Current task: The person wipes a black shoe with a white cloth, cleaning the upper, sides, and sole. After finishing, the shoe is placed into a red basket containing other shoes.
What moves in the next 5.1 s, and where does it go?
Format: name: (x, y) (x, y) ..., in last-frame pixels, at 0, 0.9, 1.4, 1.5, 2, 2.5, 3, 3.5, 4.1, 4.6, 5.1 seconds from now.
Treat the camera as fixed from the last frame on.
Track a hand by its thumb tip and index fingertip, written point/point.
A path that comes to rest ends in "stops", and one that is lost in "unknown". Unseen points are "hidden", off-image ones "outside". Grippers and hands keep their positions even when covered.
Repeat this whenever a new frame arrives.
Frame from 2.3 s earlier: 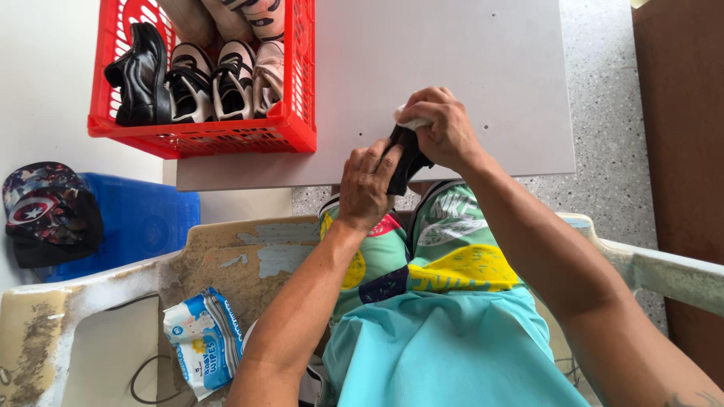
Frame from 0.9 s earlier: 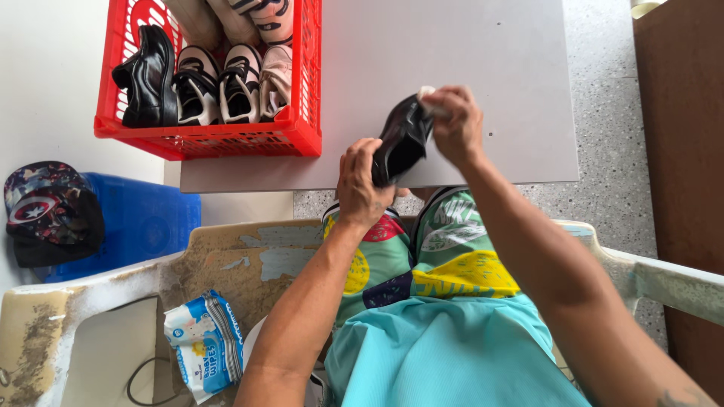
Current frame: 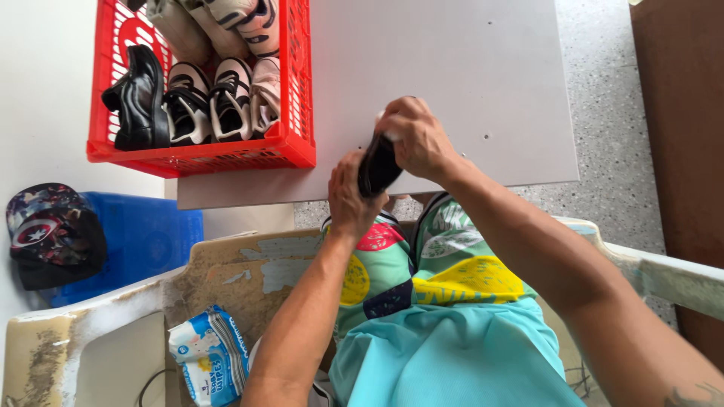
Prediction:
black leather shoe: (380, 162) (381, 148) (378, 133) (380, 145) (385, 137) (393, 121) (399, 114) (368, 93) (365, 91) (369, 106) (383, 142)
white cloth wipe: (388, 127) (406, 118) (380, 150) (402, 125) (408, 112) (416, 102) (405, 95) (373, 94) (399, 120) (393, 108) (407, 108)
left hand: (382, 189)/(362, 153) (386, 158)/(357, 147) (359, 136)/(354, 141) (362, 140)/(357, 143) (370, 130)/(361, 134) (412, 153)/(389, 118) (414, 139)/(406, 127) (391, 116)/(382, 110) (370, 103)/(331, 75) (378, 120)/(353, 96) (382, 157)/(356, 131)
right hand: (401, 125)/(383, 121) (419, 130)/(403, 115) (408, 147)/(386, 140) (409, 134)/(390, 128) (416, 128)/(397, 114) (417, 115)/(402, 96) (413, 141)/(394, 83) (389, 115)/(366, 105) (413, 120)/(398, 113) (412, 119)/(396, 98) (402, 123)/(395, 114)

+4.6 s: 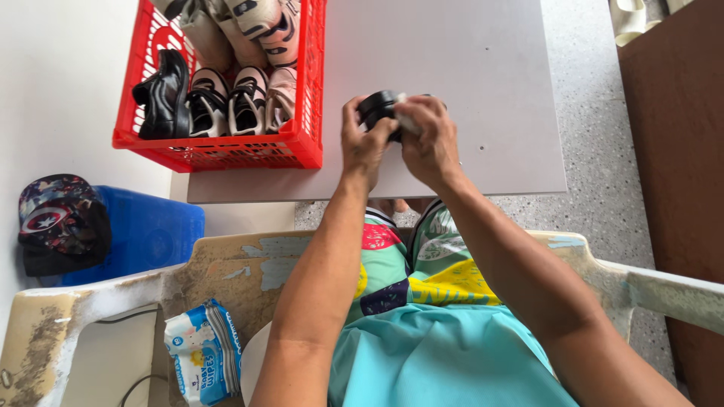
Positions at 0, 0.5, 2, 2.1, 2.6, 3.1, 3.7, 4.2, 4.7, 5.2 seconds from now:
black leather shoe: (382, 111) (394, 145) (392, 141) (390, 140) (397, 143) (397, 141) (384, 138) stops
white cloth wipe: (405, 114) (418, 115) (400, 142) (400, 144) (431, 115) (434, 106) (400, 137) (405, 120) (423, 108) (412, 112)
left hand: (391, 123)/(368, 101) (393, 159)/(368, 134) (386, 152)/(358, 144) (386, 153)/(360, 145) (391, 155)/(362, 147) (390, 154)/(363, 152) (393, 164)/(361, 136) (385, 143)/(367, 138) (376, 135)/(369, 140) (376, 140)/(367, 143)
right hand: (422, 125)/(408, 105) (412, 129)/(407, 120) (423, 146)/(407, 137) (424, 147)/(403, 140) (433, 131)/(415, 123) (445, 120)/(433, 104) (421, 136)/(408, 124) (419, 135)/(405, 126) (422, 122)/(407, 116) (423, 125)/(409, 118)

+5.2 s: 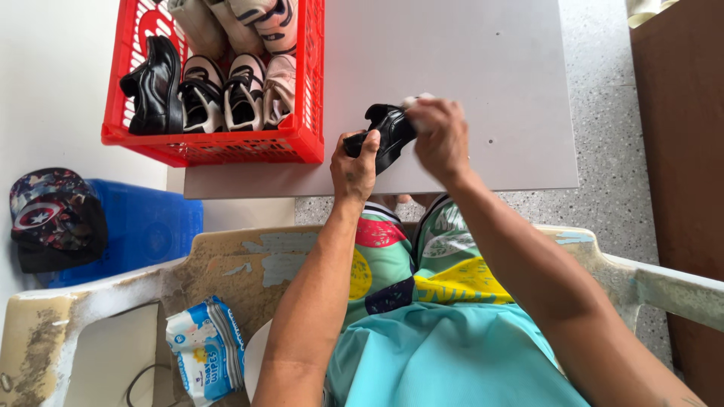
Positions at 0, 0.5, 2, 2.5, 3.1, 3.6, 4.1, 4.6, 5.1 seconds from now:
white cloth wipe: (415, 105) (395, 132) (394, 142) (408, 117) (400, 102) (416, 106) (389, 161) (388, 174) (410, 101)
left hand: (378, 134)/(368, 137) (381, 133)/(370, 135) (355, 131)/(369, 138) (348, 134)/(363, 147) (387, 151)/(362, 107) (401, 158)/(377, 119) (388, 156)/(366, 126) (382, 161)/(359, 125) (384, 163)/(362, 134)
right hand: (427, 119)/(412, 111) (422, 136)/(404, 127) (406, 145)/(401, 124) (420, 126)/(415, 103) (406, 112)/(403, 98) (420, 112)/(411, 94) (406, 155)/(388, 148) (404, 177)/(388, 168) (420, 109)/(412, 101)

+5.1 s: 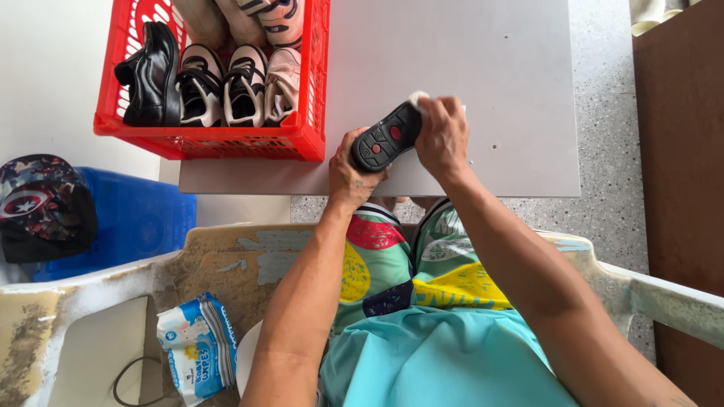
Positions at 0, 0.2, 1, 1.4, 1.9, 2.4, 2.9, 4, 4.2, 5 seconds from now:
black leather shoe: (391, 135) (396, 135) (402, 134) (399, 133) (406, 131) (403, 137) (406, 138) (413, 129) (402, 134) (412, 119)
white cloth wipe: (420, 101) (436, 135) (449, 104) (419, 139) (442, 101) (429, 100) (410, 118) (410, 130) (402, 109) (381, 132)
left hand: (391, 163)/(370, 133) (392, 167)/(370, 133) (395, 166)/(373, 133) (391, 165)/(372, 131) (405, 170)/(377, 120) (397, 168)/(383, 125) (398, 171)/(392, 123) (405, 158)/(390, 116) (400, 160)/(390, 117) (405, 150)/(381, 117)
right hand: (429, 110)/(422, 101) (442, 130)/(429, 124) (455, 104)/(453, 92) (430, 134)/(423, 121) (441, 109)/(443, 97) (442, 108)/(439, 106) (429, 122)/(425, 112) (430, 145)/(421, 133) (420, 118)/(405, 106) (403, 130)/(386, 120)

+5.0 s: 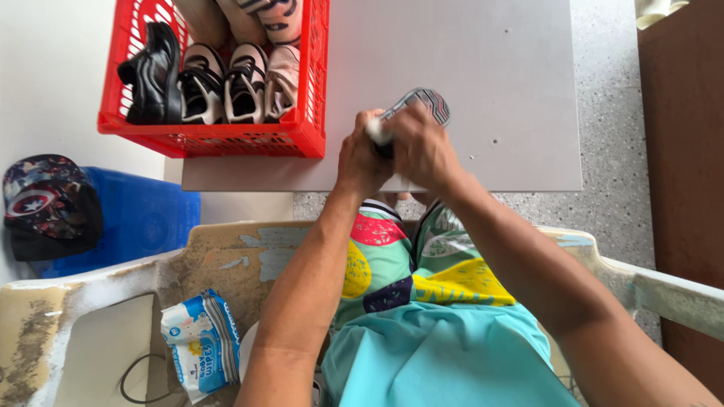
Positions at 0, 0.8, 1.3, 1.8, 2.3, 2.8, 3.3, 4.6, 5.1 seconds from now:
black leather shoe: (409, 116) (402, 136) (408, 127) (404, 132) (400, 131) (395, 148) (401, 141) (390, 141) (415, 128)
white cloth wipe: (378, 130) (406, 117) (440, 111) (444, 111) (426, 99) (404, 122) (427, 95) (424, 114) (429, 124)
left hand: (402, 148)/(378, 115) (395, 160)/(387, 119) (402, 159)/(383, 123) (402, 161)/(380, 124) (411, 158)/(369, 124) (383, 128)/(378, 139) (382, 135)/(378, 139) (388, 176)/(361, 132) (412, 171)/(404, 121)
right hand: (399, 128)/(383, 118) (428, 118)/(411, 105) (450, 126)/(446, 119) (454, 101)/(447, 87) (440, 107)/(434, 99) (423, 122)/(407, 117) (438, 105)/(422, 97) (431, 120)/(424, 107) (432, 133)/(423, 133)

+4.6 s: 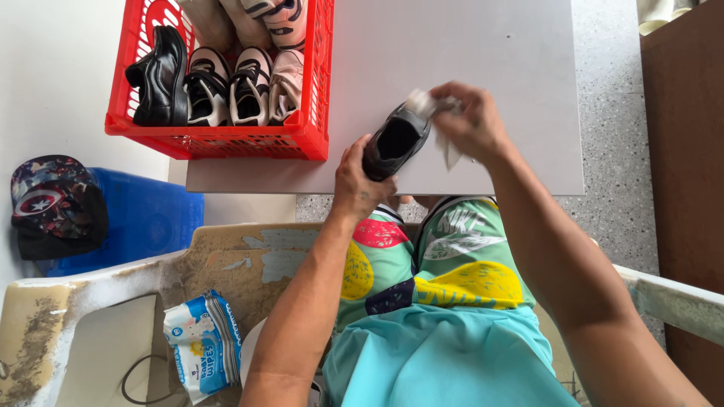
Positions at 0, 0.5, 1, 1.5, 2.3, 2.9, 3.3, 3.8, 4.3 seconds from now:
black leather shoe: (397, 140) (421, 127) (413, 122) (412, 127) (428, 129) (418, 129) (420, 126) (419, 120) (431, 124)
white cloth wipe: (431, 113) (436, 124) (441, 134) (446, 144) hidden hidden (435, 119) (421, 145) (429, 154)
left hand: (394, 175)/(368, 130) (418, 170)/(411, 119) (404, 164)/(392, 124) (399, 170)/(388, 126) (407, 164)/(412, 116) (388, 163)/(405, 118) (410, 167)/(402, 121) (410, 169)/(397, 126) (421, 166)/(403, 131)
right hand: (438, 119)/(431, 107) (438, 132)/(429, 132) (423, 162)/(410, 159) (450, 135)/(434, 129) (450, 155)/(452, 153) (435, 163)/(430, 161) (439, 131)/(439, 120) (401, 146)/(406, 156) (403, 161)/(430, 148)

